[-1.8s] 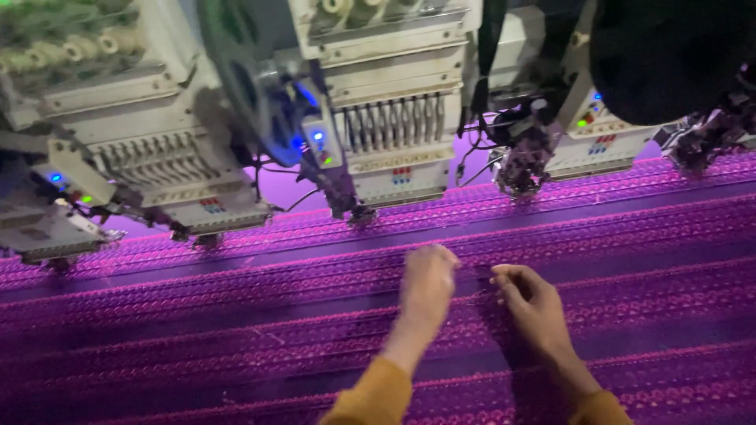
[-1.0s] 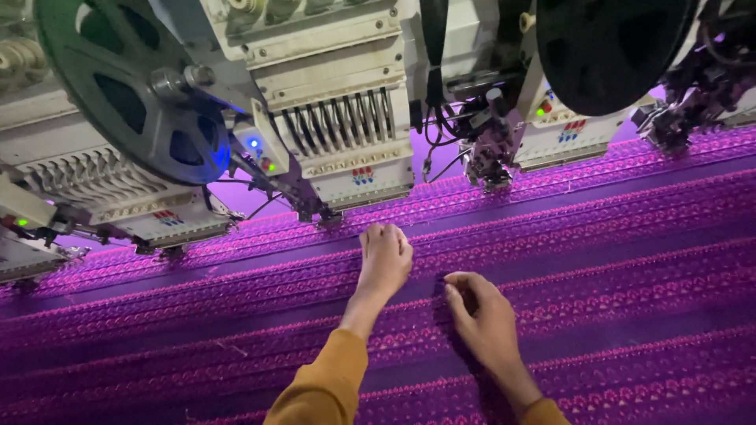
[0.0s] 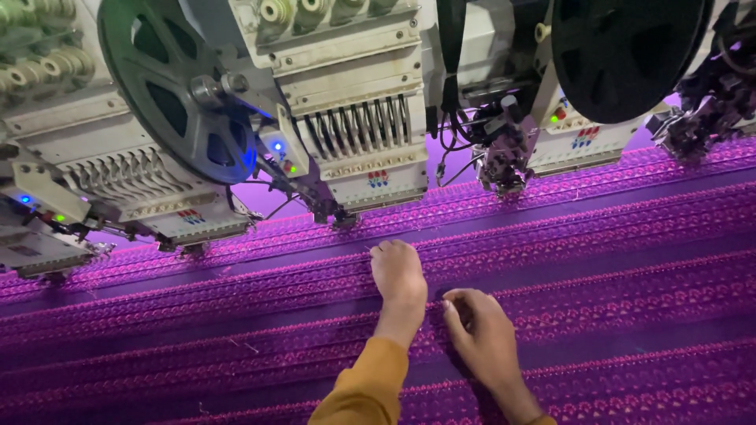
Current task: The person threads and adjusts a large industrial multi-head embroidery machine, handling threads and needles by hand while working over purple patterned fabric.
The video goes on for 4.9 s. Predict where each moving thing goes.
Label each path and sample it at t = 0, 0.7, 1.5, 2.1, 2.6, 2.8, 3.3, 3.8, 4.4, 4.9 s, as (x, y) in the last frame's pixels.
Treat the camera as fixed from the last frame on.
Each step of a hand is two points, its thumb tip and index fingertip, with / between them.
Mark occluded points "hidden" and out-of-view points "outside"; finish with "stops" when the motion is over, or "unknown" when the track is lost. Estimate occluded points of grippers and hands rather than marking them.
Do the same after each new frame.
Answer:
left hand: (398, 259)/(399, 255) (421, 254)/(417, 256) (394, 286)/(393, 290) (394, 288)/(394, 292) (397, 289)/(394, 288) (397, 293)/(396, 293) (392, 291)/(391, 291) (388, 291)/(388, 291) (263, 316)/(268, 317) (214, 286)/(211, 276)
right hand: (448, 304)/(445, 300) (467, 304)/(463, 302) (442, 231)/(452, 241) (419, 234)/(433, 237) (438, 236)/(461, 249) (454, 228)/(450, 244) (445, 231)/(443, 235) (446, 237)/(441, 243) (369, 316)/(370, 312) (242, 344)/(242, 337)

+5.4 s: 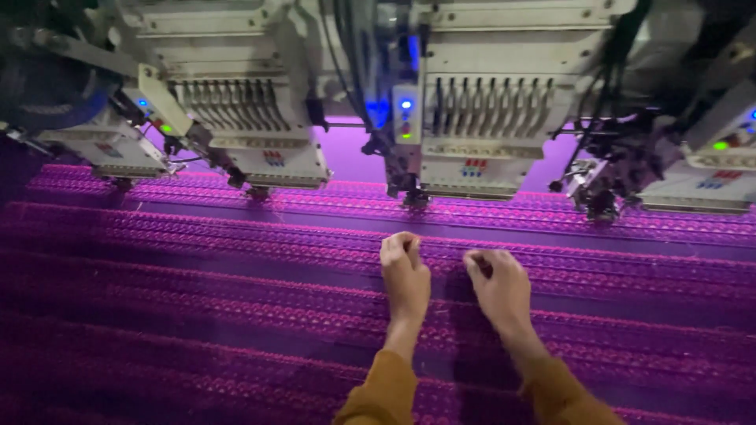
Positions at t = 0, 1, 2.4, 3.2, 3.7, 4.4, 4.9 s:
left hand: (416, 245)/(415, 243) (386, 247)/(387, 245) (249, 233)/(247, 224) (334, 312)/(339, 326) (386, 380)/(356, 325) (416, 328)/(370, 285) (428, 338)/(397, 292)
right hand: (469, 261)/(471, 258) (410, 251)/(417, 266) (340, 275)/(337, 273) (371, 343)/(356, 325) (420, 358)/(413, 310) (430, 357)/(427, 319) (449, 353)/(444, 318)

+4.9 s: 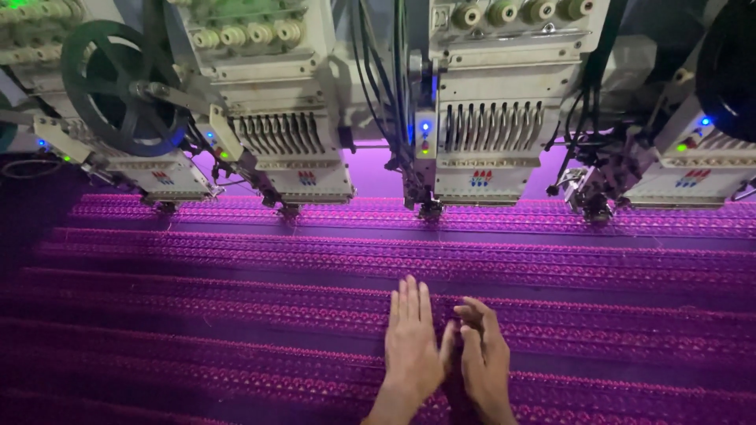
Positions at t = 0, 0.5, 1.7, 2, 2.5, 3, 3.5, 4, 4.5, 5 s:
tuft of loose pink thread: hidden (403, 295) outside hidden hidden hidden hidden hidden hidden hidden
left hand: (451, 321)/(422, 283) (401, 300)/(390, 271) outside unknown
right hand: (471, 329)/(464, 301) (469, 323)/(464, 302) outside unknown

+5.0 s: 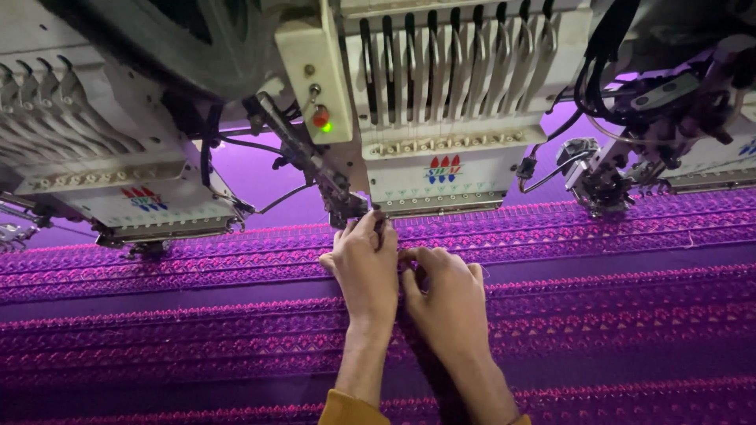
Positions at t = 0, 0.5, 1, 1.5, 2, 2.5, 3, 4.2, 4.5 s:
left hand: (391, 226)/(389, 219) (390, 229)/(380, 219) (382, 236)/(380, 229) (389, 243)/(397, 258) (359, 250)/(363, 264) (375, 282)/(382, 271) (384, 284)/(376, 293) (457, 280)/(462, 290) (490, 253)/(499, 257)
right hand: (408, 271)/(403, 264) (427, 250)/(434, 234) (407, 260)/(412, 256) (405, 262)/(410, 255) (397, 265)/(406, 264) (407, 271)/(398, 293) (388, 218)/(372, 213) (561, 254)/(573, 232) (534, 246)/(532, 233)

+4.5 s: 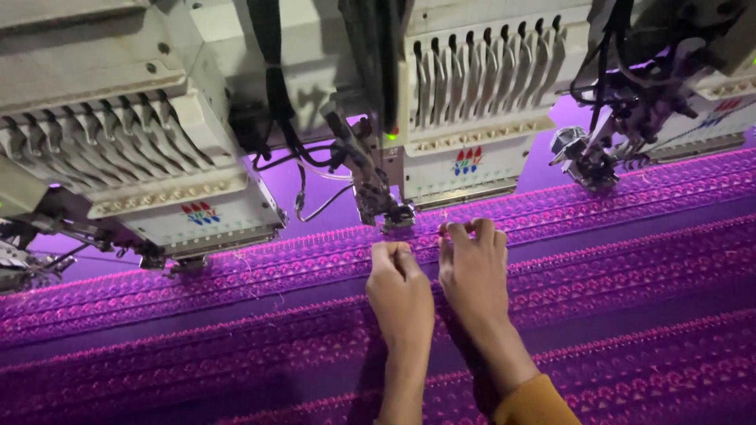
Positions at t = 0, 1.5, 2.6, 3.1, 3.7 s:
left hand: (400, 252)/(408, 255) (447, 275)/(456, 279) (481, 279)/(489, 279) (548, 213)/(550, 210) (548, 212)/(553, 206)
right hand: (443, 243)/(443, 231) (442, 207)/(420, 205) (563, 210)/(563, 204) (561, 192)/(563, 193) (590, 185)/(584, 193)

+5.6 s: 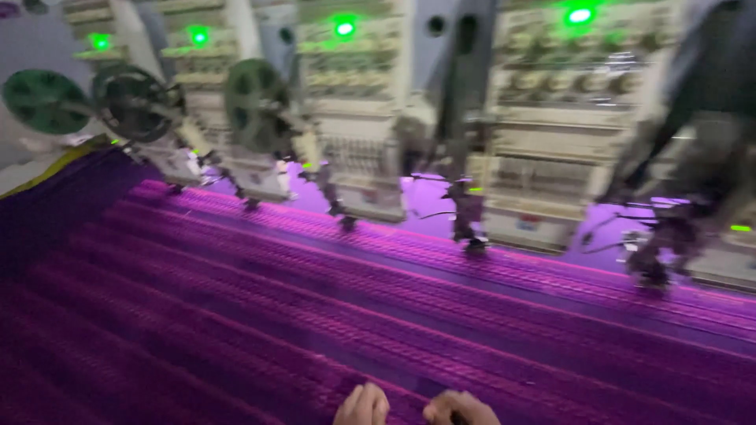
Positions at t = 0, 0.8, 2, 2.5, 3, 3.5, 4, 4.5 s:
left hand: (387, 402)/(381, 409) (431, 259)/(431, 265) (419, 260)/(423, 268) (389, 290)/(390, 289) (358, 275)/(368, 282) (394, 243)/(387, 243) (396, 243)/(395, 241) (368, 239)/(370, 237)
right hand: (434, 406)/(437, 424) (452, 249)/(444, 238) (459, 270)/(448, 265) (392, 304)/(391, 301) (386, 292)/(388, 284) (414, 268)/(415, 265) (420, 262)/(421, 259) (422, 268)/(422, 263)

